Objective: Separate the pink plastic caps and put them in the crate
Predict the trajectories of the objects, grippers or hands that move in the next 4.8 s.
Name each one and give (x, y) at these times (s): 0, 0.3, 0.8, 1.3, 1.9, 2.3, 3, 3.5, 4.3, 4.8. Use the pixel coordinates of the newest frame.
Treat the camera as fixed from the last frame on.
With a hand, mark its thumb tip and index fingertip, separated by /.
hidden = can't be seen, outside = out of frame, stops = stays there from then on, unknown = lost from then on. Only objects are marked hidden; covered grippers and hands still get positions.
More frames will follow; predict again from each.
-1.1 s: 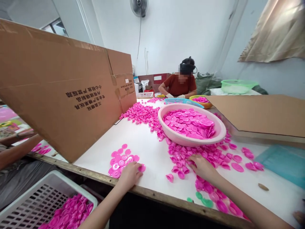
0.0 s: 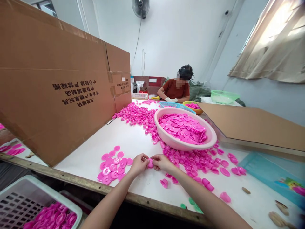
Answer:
pink plastic disc: (150, 163) (151, 164) (150, 166) (151, 169) hidden hidden hidden hidden hidden hidden
pink plastic disc: hidden hidden hidden hidden hidden (130, 162) (151, 161) (155, 165) (157, 168) hidden
left hand: (149, 160)/(149, 160) (150, 162)/(149, 161) (152, 152)/(151, 150) (151, 149)/(150, 150) (41, 200)/(32, 207) (131, 161)/(131, 160) (150, 158)/(148, 158) (155, 163)/(152, 162) (155, 153)/(154, 153) (59, 188)/(53, 193)
right hand: (152, 161)/(150, 160) (152, 163)/(152, 163) (152, 165)/(151, 163) (153, 162)/(152, 162) (164, 150)/(164, 151) (154, 163)/(151, 165) (157, 157)/(156, 162) (156, 165)/(156, 165) (157, 165)/(156, 165) (168, 155)/(165, 155)

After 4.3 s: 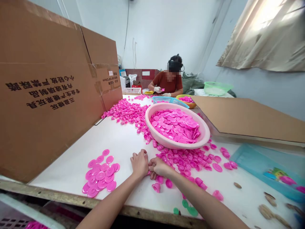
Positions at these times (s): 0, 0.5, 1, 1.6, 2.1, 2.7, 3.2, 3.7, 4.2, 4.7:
pink plastic disc: hidden hidden (113, 170) (130, 168) (142, 169) (144, 172) (144, 173) hidden hidden hidden
pink plastic disc: hidden hidden hidden hidden (120, 168) (120, 168) (120, 168) (120, 168) (121, 168) (142, 168)
pink plastic cap: hidden hidden hidden hidden hidden hidden hidden (159, 162) (146, 166) (142, 174)
left hand: (147, 156)/(146, 155) (26, 217)/(19, 223) (112, 173)/(111, 171) (130, 165)/(130, 167) (141, 167)/(140, 167) (143, 157)/(143, 155) (145, 156)/(144, 158) unknown
right hand: (149, 169)/(148, 169) (160, 156)/(158, 157) (143, 173)/(138, 165) (143, 175)/(140, 171) (144, 168)/(143, 169) (143, 171)/(145, 170) (143, 169)/(143, 172) (158, 162)/(157, 159) (148, 168)/(143, 162) (143, 162)/(141, 162)

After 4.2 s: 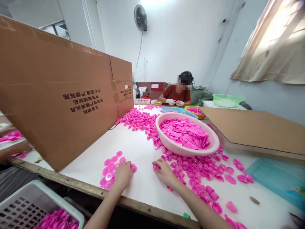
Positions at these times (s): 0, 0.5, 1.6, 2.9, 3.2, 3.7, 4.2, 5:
pink plastic disc: (133, 167) (152, 168) hidden hidden hidden hidden hidden hidden
pink plastic cap: (156, 167) (153, 173) (154, 176) hidden hidden hidden hidden hidden
pink plastic disc: hidden (135, 161) (135, 161) (135, 161) (136, 162) (136, 162) (152, 168) (153, 172)
pink plastic cap: hidden hidden hidden hidden (162, 166) (152, 169) (152, 172) (154, 172)
left hand: (132, 166)/(131, 165) (152, 168)/(151, 168) (154, 160)/(152, 161) unknown
right hand: (158, 169)/(153, 163) (154, 163)/(152, 163) (153, 173)/(154, 171) (166, 164)/(161, 160) (163, 167)/(158, 161) (153, 169)/(152, 166) (154, 166)/(153, 167) (154, 170)/(155, 167)

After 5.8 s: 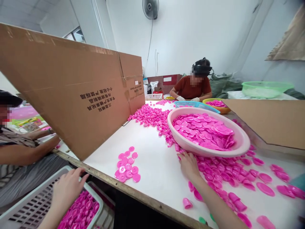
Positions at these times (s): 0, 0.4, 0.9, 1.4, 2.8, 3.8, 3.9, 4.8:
pink plastic disc: hidden hidden (155, 158) (164, 166) (158, 174) hidden hidden hidden
pink plastic cap: hidden (176, 156) (163, 171) (164, 171) (157, 175) hidden hidden hidden
left hand: (89, 172)/(86, 170) (139, 154)/(138, 154) (154, 155)/(156, 155) (163, 166)/(164, 163) (157, 159)/(158, 160) (127, 152)/(129, 152) (126, 152)/(130, 150) (167, 161)/(168, 159)
right hand: (183, 159)/(179, 154) (178, 159)/(175, 153) (166, 168)/(164, 162) (164, 166)/(164, 165) (165, 169)/(164, 168) (170, 162)/(168, 165) (166, 164)/(165, 169) (169, 164)/(169, 165)

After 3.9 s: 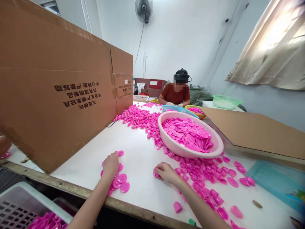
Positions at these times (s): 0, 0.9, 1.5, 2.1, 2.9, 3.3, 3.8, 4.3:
pink plastic disc: (121, 153) (121, 153) (121, 153) (121, 153) (130, 153) (156, 170) (158, 173) hidden
pink plastic cap: hidden hidden hidden hidden (159, 170) (157, 174) (158, 176) hidden
left hand: (113, 158)/(117, 156) (158, 165)/(158, 163) (156, 159)/(157, 154) (106, 170)/(102, 176) (132, 153)/(132, 154) (156, 162)/(157, 162) (159, 167)/(161, 167) (156, 161)/(157, 156)
right hand: (157, 169)/(156, 174) (159, 169)/(159, 169) (159, 170)/(158, 167) (165, 160)/(163, 153) (162, 169)/(159, 166) (162, 165)/(159, 167) (157, 174)/(158, 174) (158, 175)/(157, 173)

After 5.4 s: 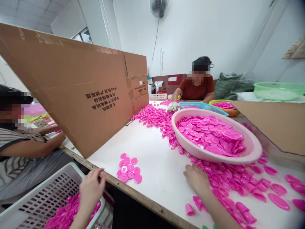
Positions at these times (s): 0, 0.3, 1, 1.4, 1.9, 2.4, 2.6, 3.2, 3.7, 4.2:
pink plastic disc: hidden hidden (142, 162) (174, 170) (175, 170) (177, 173) (176, 173) hidden hidden hidden
left hand: (104, 174)/(102, 171) (138, 160)/(136, 159) (143, 160)/(142, 159) (172, 164)/(172, 167) (176, 165)/(175, 165) (177, 159)/(177, 157) (176, 158)/(177, 156) (89, 176)/(87, 178) (122, 156)/(125, 154) (130, 153)/(129, 155)
right hand: (188, 171)/(189, 172) (192, 169)/(189, 169) (180, 169)/(178, 170) (180, 166)/(178, 169) (176, 169)/(177, 170) (176, 169)/(177, 170) (177, 169)/(178, 170) (196, 167)/(192, 163) (199, 168)/(193, 162) (176, 175)/(173, 169)

